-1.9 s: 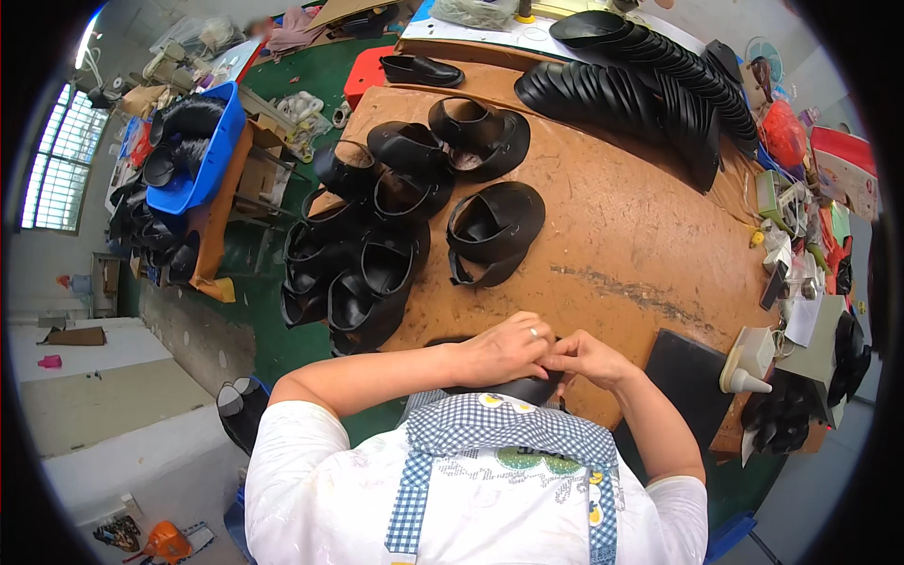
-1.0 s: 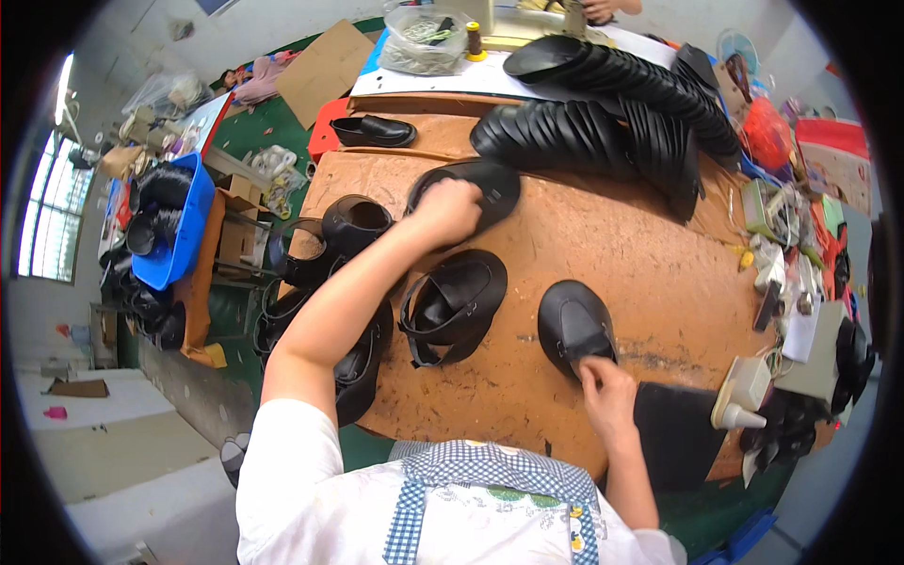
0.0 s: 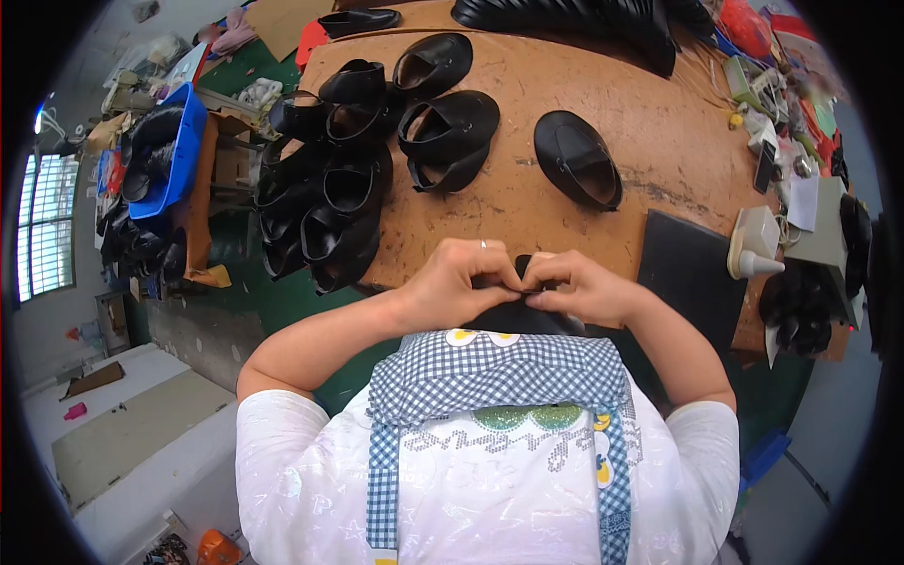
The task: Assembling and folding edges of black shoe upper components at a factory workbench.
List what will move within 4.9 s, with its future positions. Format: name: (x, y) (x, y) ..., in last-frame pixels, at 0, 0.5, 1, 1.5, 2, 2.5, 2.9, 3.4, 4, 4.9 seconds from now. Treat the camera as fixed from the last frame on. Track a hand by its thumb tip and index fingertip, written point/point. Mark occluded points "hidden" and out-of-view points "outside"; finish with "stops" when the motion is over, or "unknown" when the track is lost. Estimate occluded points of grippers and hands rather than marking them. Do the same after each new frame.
black leather shoe upper: (528, 308) (514, 302) (527, 282) (515, 291) (508, 290) (527, 275) (489, 251) (545, 264) (550, 271) (548, 208)
left hand: (504, 296)/(509, 287) (507, 302)/(500, 287) (515, 277)/(503, 259) (506, 291)/(501, 274) (497, 281)/(498, 266) (537, 264)/(528, 253) (543, 252)/(531, 240) (539, 259)/(525, 242) (533, 277)/(523, 259) (511, 245)/(528, 211)
right hand: (531, 303)/(522, 294) (528, 292)/(531, 290) (523, 265)/(524, 272) (531, 270)/(537, 281) (524, 266)/(521, 277) (540, 250)/(541, 260) (544, 243)/(545, 248) (544, 249)/(545, 255) (553, 255)/(549, 259) (583, 230)/(581, 239)

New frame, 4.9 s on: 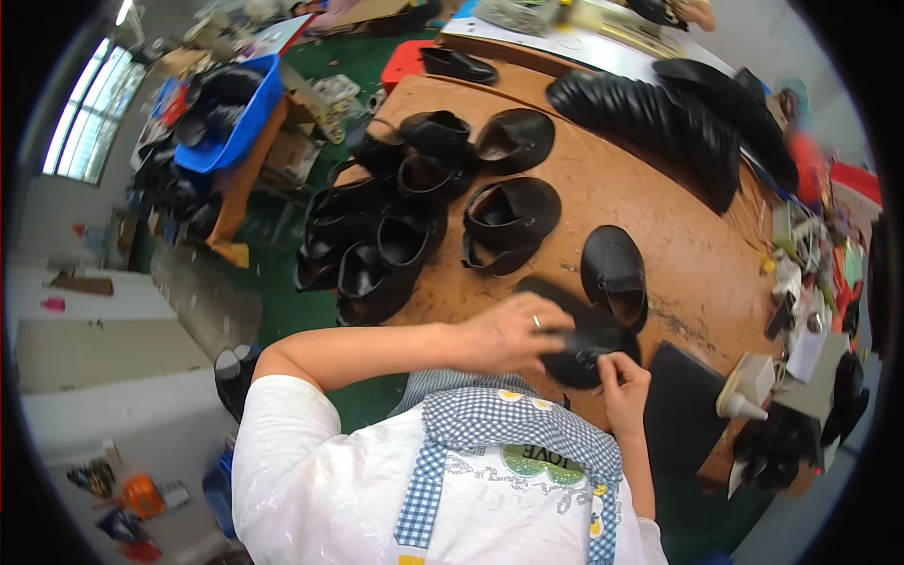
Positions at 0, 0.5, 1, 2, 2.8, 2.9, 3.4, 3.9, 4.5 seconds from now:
black leather shoe upper: (579, 336) (618, 285) stops
black leather shoe upper: (514, 140) (519, 150) (595, 278) (557, 451) (539, 428) (537, 425) (553, 438) (561, 436) (543, 413)
left hand: (537, 363)/(563, 341) (529, 181)/(514, 174) (576, 304)/(581, 297) (536, 426)/(544, 423) (499, 404)/(496, 385) (506, 405)/(505, 389) (530, 408)/(534, 398) (527, 408)/(528, 392) (551, 399)/(548, 387)
right hand: (601, 362)/(596, 368) (604, 321)/(614, 312) (580, 307)/(588, 251) (552, 432)/(547, 423) (533, 406)/(529, 398) (530, 401)/(526, 395) (537, 404)/(534, 409) (560, 411)/(550, 411) (564, 396)/(553, 401)

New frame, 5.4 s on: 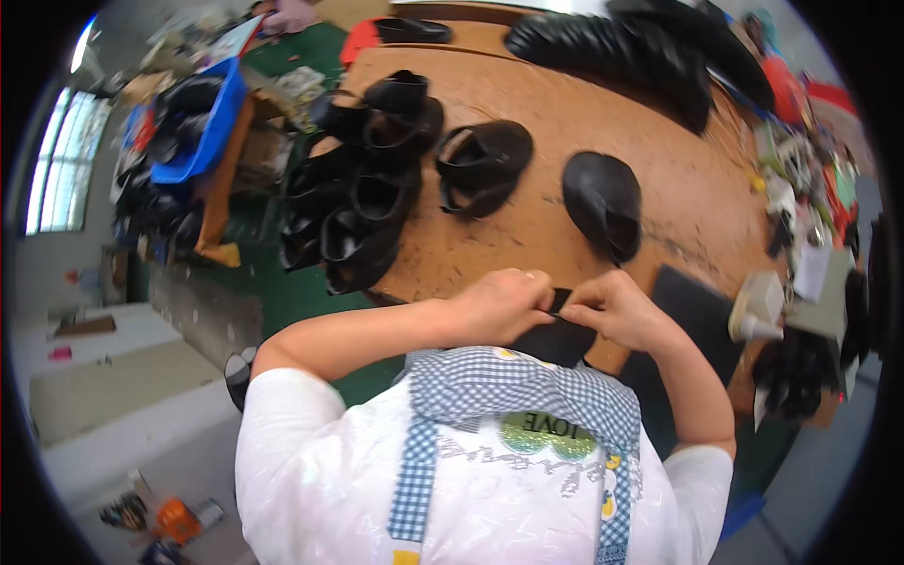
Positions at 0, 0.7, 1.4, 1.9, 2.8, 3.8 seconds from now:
black leather shoe upper: (551, 333) (538, 339) (557, 331) (613, 214) (609, 206) (609, 206)
black leather shoe upper: (484, 161) (484, 161) (484, 161) (484, 152) (561, 324) (556, 344)
left hand: (547, 325)/(541, 306) (543, 330)/(541, 314) (537, 336)/(550, 317) (483, 171)/(466, 158) (543, 324)/(544, 306) (537, 344)/(539, 328)
right hand: (569, 319)/(569, 316) (556, 314)/(549, 323) (561, 313)/(552, 323) (604, 268)/(611, 257) (559, 344)/(578, 320) (550, 337)/(548, 334)

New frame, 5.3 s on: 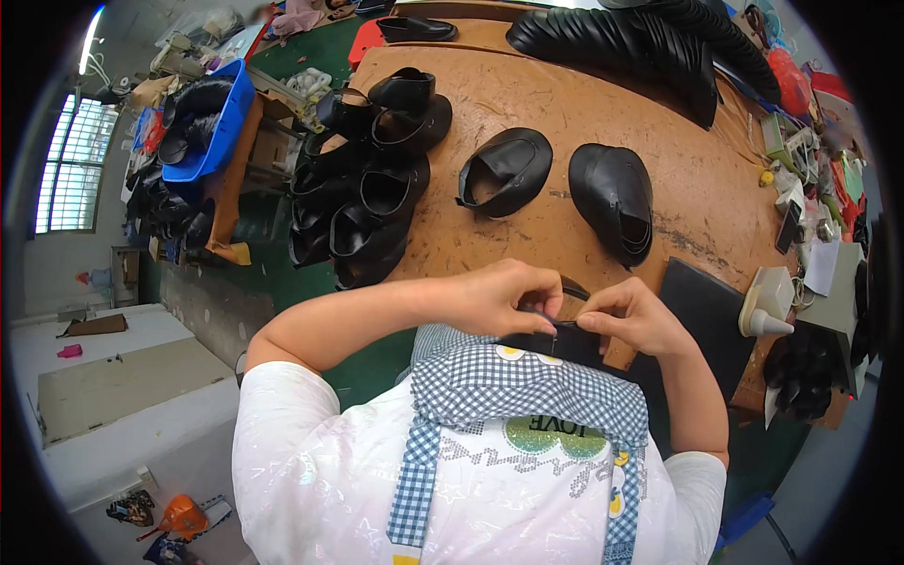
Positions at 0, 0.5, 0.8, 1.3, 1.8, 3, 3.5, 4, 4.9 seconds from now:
black leather shoe upper: (558, 340) (548, 330) (549, 329) (538, 333) (543, 330) (604, 239) (622, 176) (630, 195) (630, 195)
black leather shoe upper: (504, 172) (504, 172) (504, 172) (504, 172) (504, 172) (504, 172) (511, 176) (538, 295) (589, 350)
left hand: (550, 338)/(544, 317) (544, 327)/(541, 309) (538, 329)/(531, 309) (543, 326)/(537, 308) (540, 325)/(537, 305) (521, 241)/(526, 210) (522, 207)/(518, 203) (560, 311)/(555, 298) (546, 334)/(559, 331)
right hand: (580, 318)/(575, 326) (569, 306)/(564, 315) (565, 317)/(563, 323) (556, 318)/(556, 317) (553, 316)/(551, 322) (626, 270)/(623, 274) (609, 224)/(620, 226) (577, 324)/(589, 287) (575, 337)/(563, 333)

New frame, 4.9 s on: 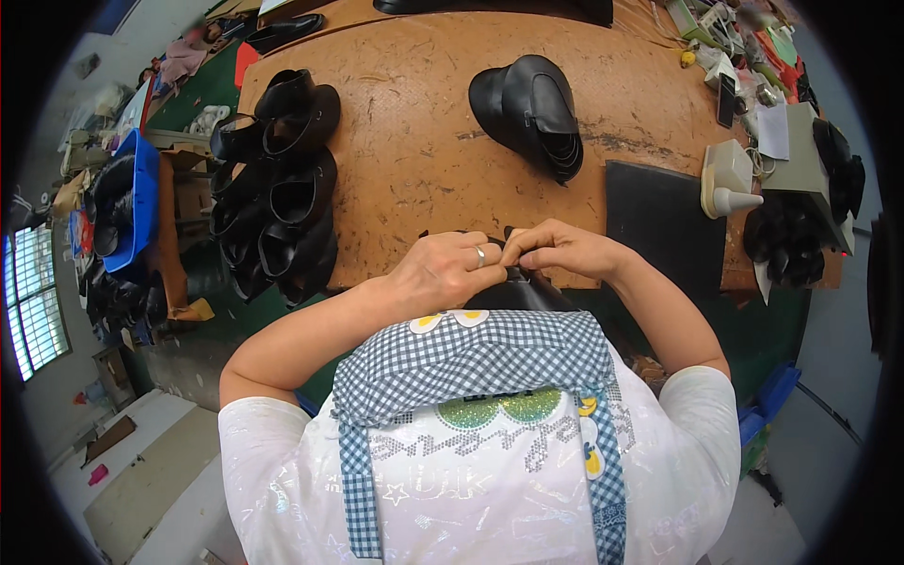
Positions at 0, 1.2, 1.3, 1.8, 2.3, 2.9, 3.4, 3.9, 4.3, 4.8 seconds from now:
black leather shoe upper: (520, 290) (501, 286) (501, 282) (502, 277) (498, 285) (475, 284) (485, 287) (477, 287) (480, 284) (494, 290)
left hand: (485, 284)/(495, 277) (479, 272)/(471, 259) (477, 271)/(466, 258) (473, 271)/(466, 258) (475, 277)/(469, 260) (484, 279)/(474, 264) (475, 286)/(475, 278) (476, 275)/(468, 264) (472, 270)/(460, 254) (497, 276)/(484, 259)
right hand: (518, 276)/(506, 275) (484, 260)/(484, 270) (481, 260)/(480, 271) (498, 260)/(496, 271) (503, 259)/(504, 272) (493, 265)/(497, 270) (490, 265)/(494, 262) (483, 259)/(487, 260) (480, 256)/(482, 258) (497, 262)/(503, 269)

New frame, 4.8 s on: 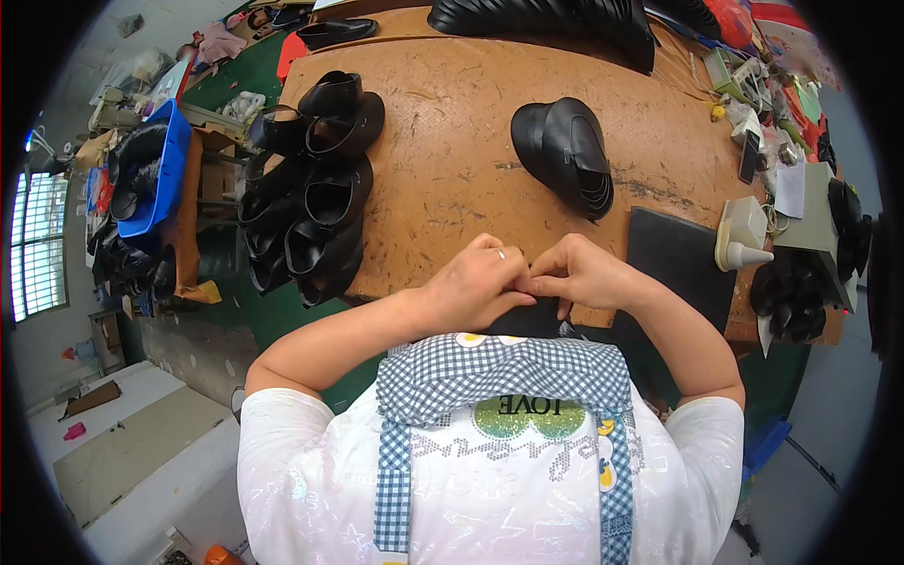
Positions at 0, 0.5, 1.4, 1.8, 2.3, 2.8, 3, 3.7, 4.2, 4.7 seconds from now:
black leather shoe upper: (523, 316) (518, 315) (533, 291) (595, 177) (589, 140) (588, 154) stops
black leather shoe upper: (335, 99) (335, 99) (335, 99) (335, 99) (413, 74) (512, 227) (538, 230) (532, 309) (552, 319) (538, 324)
left hand: (529, 304)/(519, 286) (521, 306)/(513, 289) (505, 314)/(527, 285) (408, 111)/(400, 92) (412, 102)/(406, 101) (482, 294)/(475, 276) (496, 301)/(489, 286) (517, 295)/(522, 287) (515, 318)/(528, 307) (502, 314)/(497, 298)
right hand: (531, 290)/(533, 298) (536, 293)/(533, 301) (555, 285)/(551, 289) (583, 225)/(584, 215) (560, 177)/(559, 161) (517, 292)/(519, 278) (514, 299)/(519, 285) (533, 309)/(540, 295) (550, 306)/(543, 305) (508, 304)/(504, 300)

